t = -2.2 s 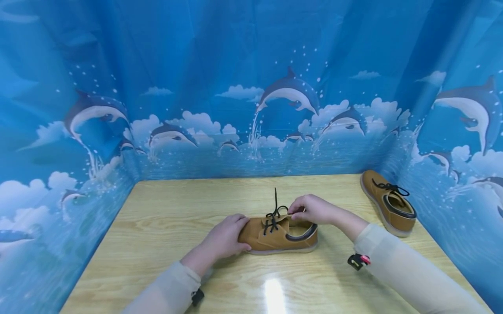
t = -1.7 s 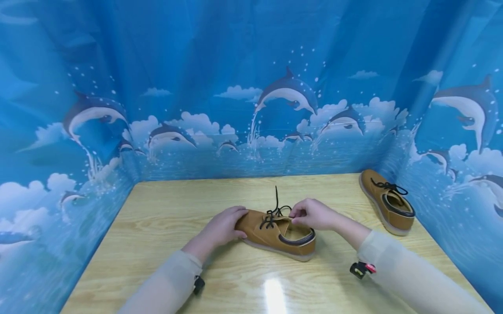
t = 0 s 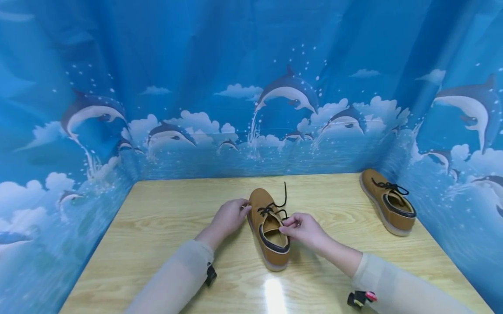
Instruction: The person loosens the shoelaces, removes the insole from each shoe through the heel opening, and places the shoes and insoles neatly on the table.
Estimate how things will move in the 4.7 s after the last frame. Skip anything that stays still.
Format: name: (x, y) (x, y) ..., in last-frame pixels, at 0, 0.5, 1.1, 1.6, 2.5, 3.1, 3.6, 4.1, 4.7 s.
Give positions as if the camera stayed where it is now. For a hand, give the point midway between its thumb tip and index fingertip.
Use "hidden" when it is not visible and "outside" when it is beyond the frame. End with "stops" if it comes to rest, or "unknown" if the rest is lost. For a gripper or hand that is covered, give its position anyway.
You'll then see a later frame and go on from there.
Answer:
left hand: (251, 205) (260, 214) (263, 218) (261, 222) (251, 223) (244, 227) (244, 227) (250, 228) (254, 229)
right hand: (281, 230) (280, 229) (275, 220) (275, 220) (286, 219) (295, 221) (293, 221) (288, 218) (284, 216)

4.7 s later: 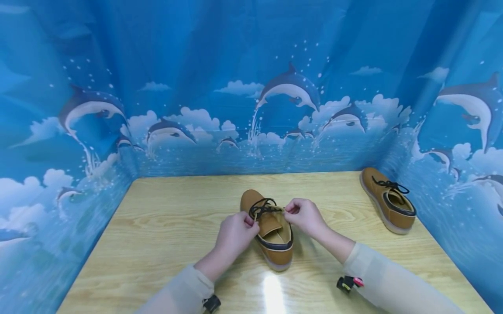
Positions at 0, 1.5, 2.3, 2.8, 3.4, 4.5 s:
left hand: (254, 227) (245, 211) (252, 196) (246, 202) (236, 222) (243, 226)

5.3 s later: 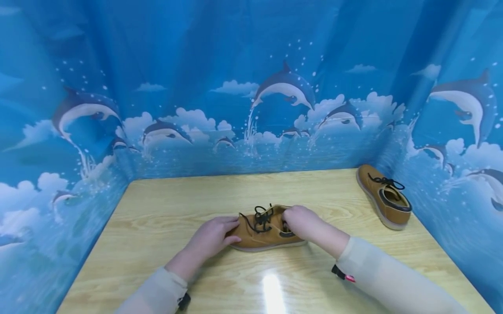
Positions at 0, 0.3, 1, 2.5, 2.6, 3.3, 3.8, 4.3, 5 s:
tan insole: hidden hidden hidden (287, 216) (290, 217) (294, 218) (303, 214) (322, 211) (348, 209)
right hand: (286, 228) (285, 227) (283, 224) (285, 208) (288, 206) (304, 205) (321, 201) (342, 199) (372, 206)

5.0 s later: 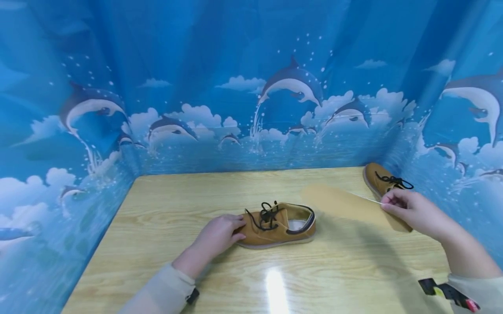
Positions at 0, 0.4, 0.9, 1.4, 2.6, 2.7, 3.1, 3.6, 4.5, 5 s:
brown leather shoe with black laces: (275, 227) (275, 226) (275, 227) hidden (276, 227) (275, 227) (275, 227) (275, 227) (273, 226) (263, 222)
tan insole: (356, 208) (364, 213) (367, 220) (362, 229) (361, 229) (364, 225) stops
right hand: (381, 206) (384, 215) (385, 223) (380, 240) (376, 236) (373, 232) (350, 216) (319, 208) (303, 220) (289, 222)

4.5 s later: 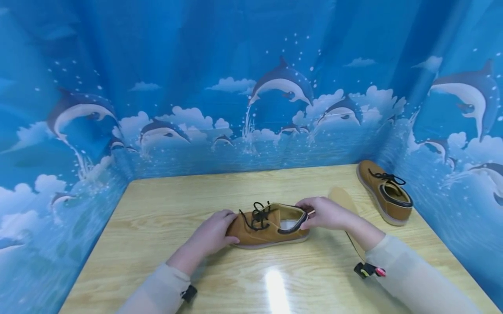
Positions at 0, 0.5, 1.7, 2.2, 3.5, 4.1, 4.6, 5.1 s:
brown leather shoe with black laces: (267, 226) (258, 222) (232, 213) (231, 212) (210, 213) (168, 212) (143, 211) (129, 215)
left hand: (237, 227) (224, 217) (204, 196) (222, 217) (194, 204) (149, 199) (120, 203) (106, 209)
right hand: (297, 219) (282, 222) (250, 219) (254, 218) (248, 218) (276, 209) (296, 209) (307, 208)

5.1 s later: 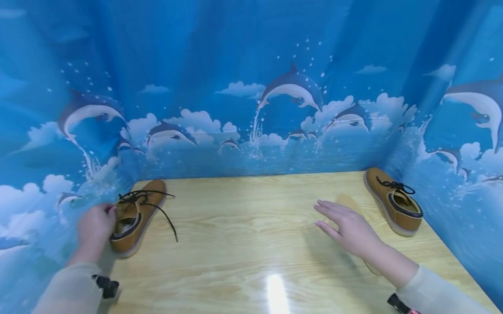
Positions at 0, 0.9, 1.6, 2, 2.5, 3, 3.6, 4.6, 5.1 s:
brown leather shoe with black laces: (137, 218) (130, 220) stops
left hand: (112, 210) (104, 211) (122, 198) (166, 196) (225, 208) (266, 220) (297, 224) (318, 212) (320, 211)
right hand: (315, 216) (321, 216) (328, 212) (329, 210) (341, 208) (373, 205) (396, 197) (398, 206) (401, 209)

